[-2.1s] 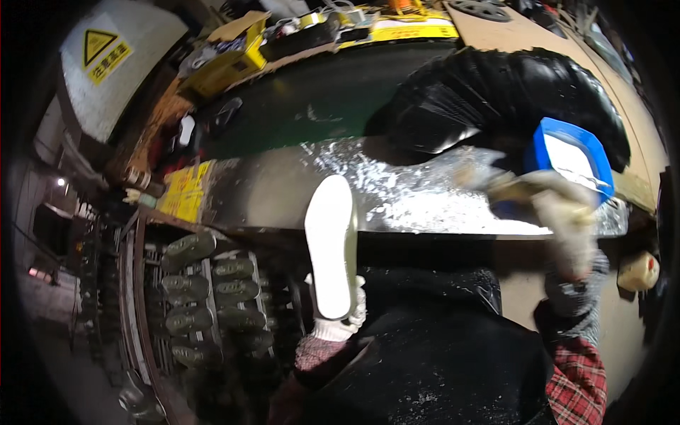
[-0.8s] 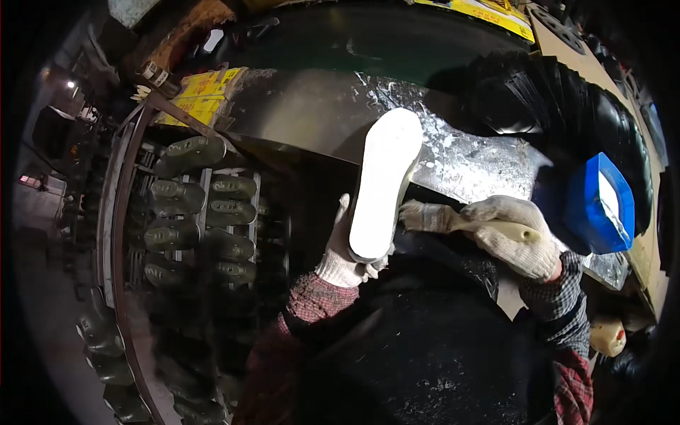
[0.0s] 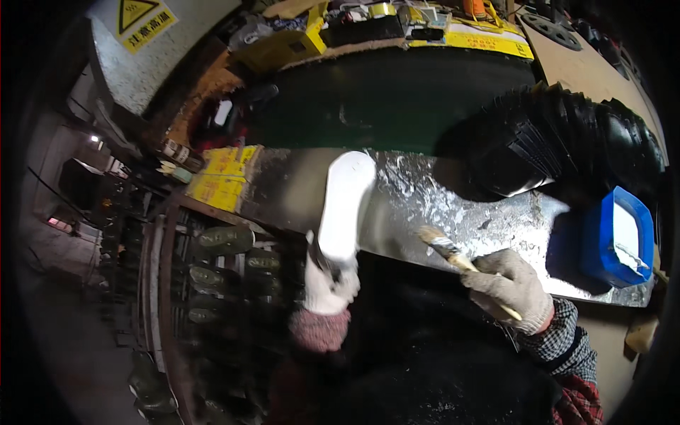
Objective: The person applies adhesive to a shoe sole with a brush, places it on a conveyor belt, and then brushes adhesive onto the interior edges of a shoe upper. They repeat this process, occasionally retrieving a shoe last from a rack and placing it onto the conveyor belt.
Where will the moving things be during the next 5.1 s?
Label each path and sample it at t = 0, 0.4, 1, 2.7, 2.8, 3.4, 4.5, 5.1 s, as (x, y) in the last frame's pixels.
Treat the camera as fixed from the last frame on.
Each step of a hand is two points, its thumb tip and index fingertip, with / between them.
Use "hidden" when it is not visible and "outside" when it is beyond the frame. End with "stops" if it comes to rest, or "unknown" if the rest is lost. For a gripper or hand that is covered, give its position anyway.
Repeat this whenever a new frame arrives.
wooden-handled glue brush: (465, 267) (552, 282) (654, 254) (446, 330) (459, 324) (548, 259) (501, 259) (463, 283)
olive shoe with white sole: (345, 207) (258, 106) stops
black shoe upper: (508, 170) (508, 170) (463, 185) (392, 214) (402, 213) (397, 247) (347, 161) (292, 105)
left hand: (303, 236)/(353, 246) (405, 156)/(411, 152) (401, 166)/(415, 177) (384, 236)/(390, 231) (387, 241)/(392, 237) (392, 258)/(403, 258) (366, 184)/(353, 161) (210, 355)/(206, 345)
right hand: (474, 294)/(468, 276) (550, 309)/(559, 290) (658, 264)/(657, 258) (459, 371)/(435, 332) (467, 369)/(440, 329) (547, 274)/(543, 255) (512, 279)/(511, 261) (488, 295)/(484, 277)

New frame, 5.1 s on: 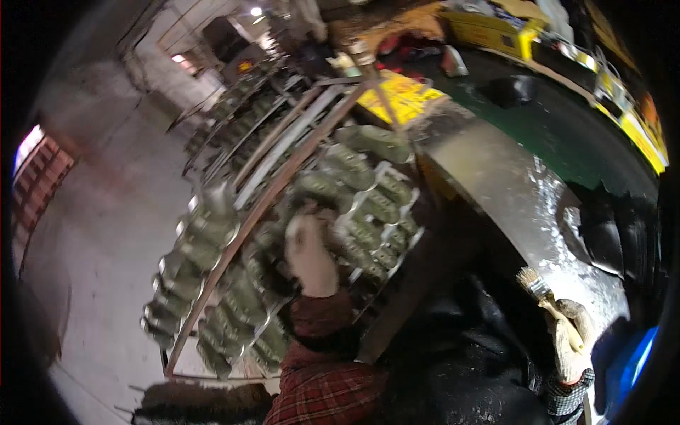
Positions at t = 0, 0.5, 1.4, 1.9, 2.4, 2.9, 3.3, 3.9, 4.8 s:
wooden-handled glue brush: (548, 305) (538, 317) hidden hidden (570, 237) (532, 281) (499, 332) (560, 264) hidden
olive shoe with white sole: (218, 212) (218, 212) (256, 170) (496, 255) (499, 266) (508, 260) (507, 263) (497, 253) (544, 91)
left hand: (310, 221)/(310, 211) (275, 225)/(253, 215) (294, 211)/(252, 231) (445, 259)/(476, 269) (448, 266)/(479, 296) (459, 265)/(489, 289) (462, 258)/(491, 276) (446, 261)/(477, 291) (496, 152)/(505, 166)
right hand: (559, 326)/(562, 312) (549, 337)/(550, 319) unknown

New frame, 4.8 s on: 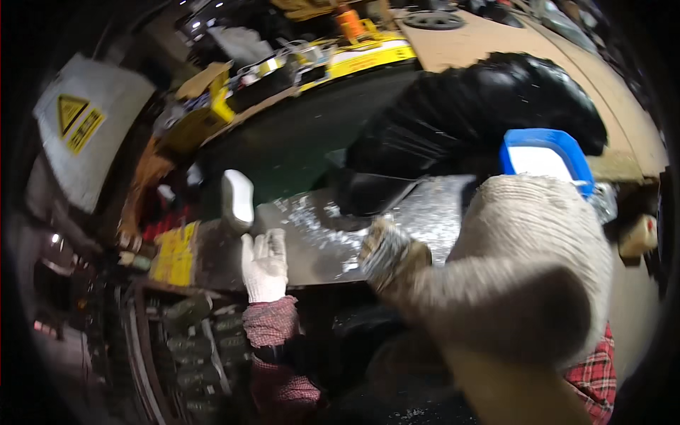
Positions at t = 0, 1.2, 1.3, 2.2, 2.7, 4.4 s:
wooden-handled glue brush: (446, 319) (605, 170) (608, 153) (360, 223) (291, 283) (411, 283)
black shoe upper: (372, 193) (293, 237) (293, 241) (336, 285) (333, 249) (224, 172)
left hand: (245, 235)/(263, 235) (279, 261)/(266, 219) (268, 248)/(265, 232) (339, 297)/(342, 309) (334, 287)/(341, 299) (160, 366)/(149, 368)
right hand: (375, 244)/(418, 181) (610, 199)/(618, 174) (621, 167)/(615, 151) (378, 236)/(366, 214) (297, 311)/(293, 282) (429, 290)/(425, 276)

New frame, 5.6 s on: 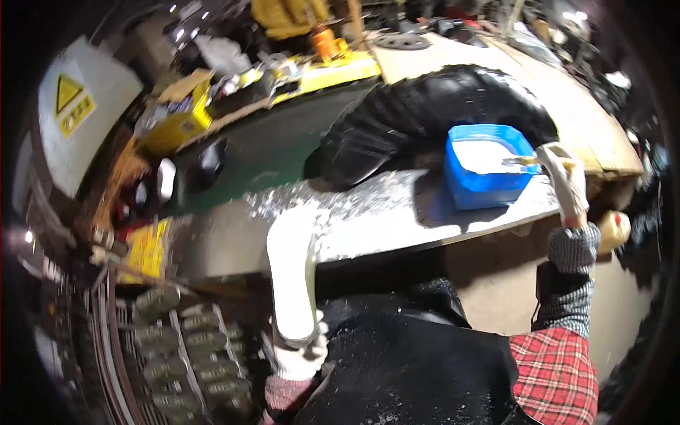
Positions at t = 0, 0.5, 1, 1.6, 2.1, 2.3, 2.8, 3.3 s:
wooden-handled glue brush: (538, 161) (318, 210) (314, 294) (325, 314) (323, 260) (339, 233) (452, 193) (531, 159)
olive shoe with white sole: (292, 276) (314, 285) (334, 271) (330, 269) (309, 290) (255, 241) (205, 163) (205, 163)
black shoe upper: (351, 161) (351, 161) (351, 161) (351, 161) (351, 161) (351, 161) (351, 161) (274, 277)
left hand: (269, 312)/(314, 310) (279, 314)/(327, 312) (282, 309)/(312, 292) (278, 310)/(312, 297) (260, 314)/(297, 307) (220, 262)/(250, 257) (306, 157)/(318, 172) (248, 320)/(266, 314)
right hand: (539, 150)/(536, 154) (323, 210)/(322, 211) (305, 284)/(303, 276) (345, 300)/(339, 293) (336, 268)/(324, 261) (354, 252)/(337, 236) (470, 213)/(467, 192) (529, 155)/(531, 160)

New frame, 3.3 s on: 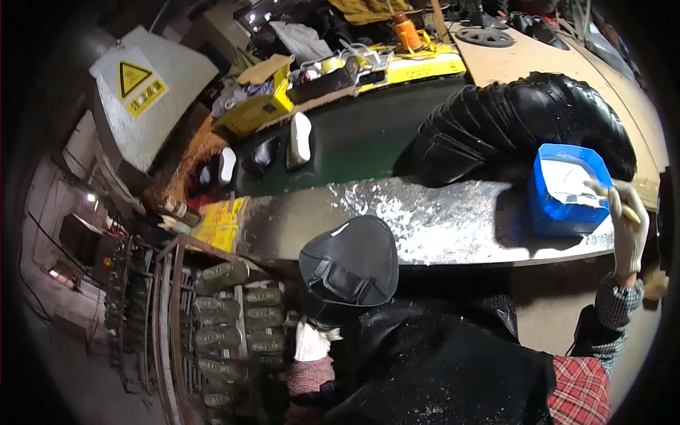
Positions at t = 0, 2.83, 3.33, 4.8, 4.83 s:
wooden-handled glue brush: (612, 197) (425, 256) (418, 291) (618, 205) (611, 207)
black shoe upper: (348, 268) (277, 155) stops
olive shoe with white sole: hidden hidden outside (366, 275) (365, 278)
left hand: (314, 303)/(332, 300) outside outside (334, 303)/(379, 306) (337, 304)/(384, 312)
right hand: (611, 191)/(612, 197) (441, 256)/(433, 247) (434, 291)/(427, 283) (615, 190)/(612, 191) (616, 198)/(613, 198)

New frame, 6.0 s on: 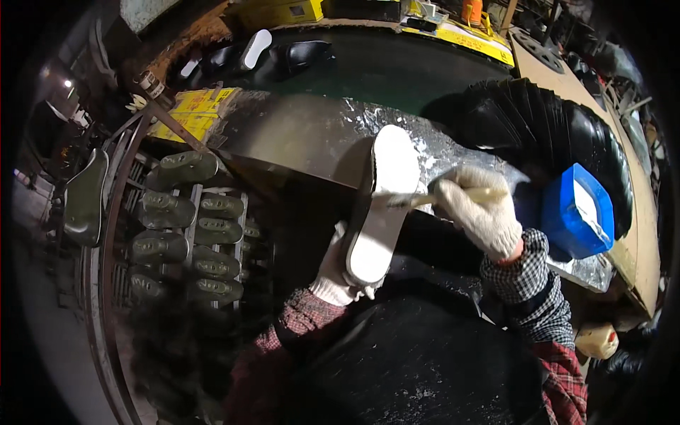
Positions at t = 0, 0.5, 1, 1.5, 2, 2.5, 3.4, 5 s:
wooden-handled glue brush: (433, 199) (427, 244) (435, 222) (561, 203) (609, 220) (574, 222) (336, 187) (458, 225)
olive shoe with white sole: (382, 204) (378, 216) (353, 231) (328, 79) (320, 49) stops
black shoe upper: (483, 130) (483, 130) (483, 130) (483, 130) (461, 119) (311, 191) (380, 152) (371, 49)
left hand: (339, 222)/(378, 226) (321, 229)/(375, 236) (306, 242)/(352, 244) (349, 91)/(364, 107) (393, 73)/(406, 102) (304, 217)/(320, 213) (370, 199)/(373, 184) (110, 193)/(109, 180)
right hand: (441, 191)/(438, 200) (447, 248)/(437, 235) (442, 245)/(436, 244) (567, 230)/(570, 211) (612, 218)/(611, 219) (589, 230)/(585, 225) (336, 211)/(324, 168) (473, 236)/(471, 223)

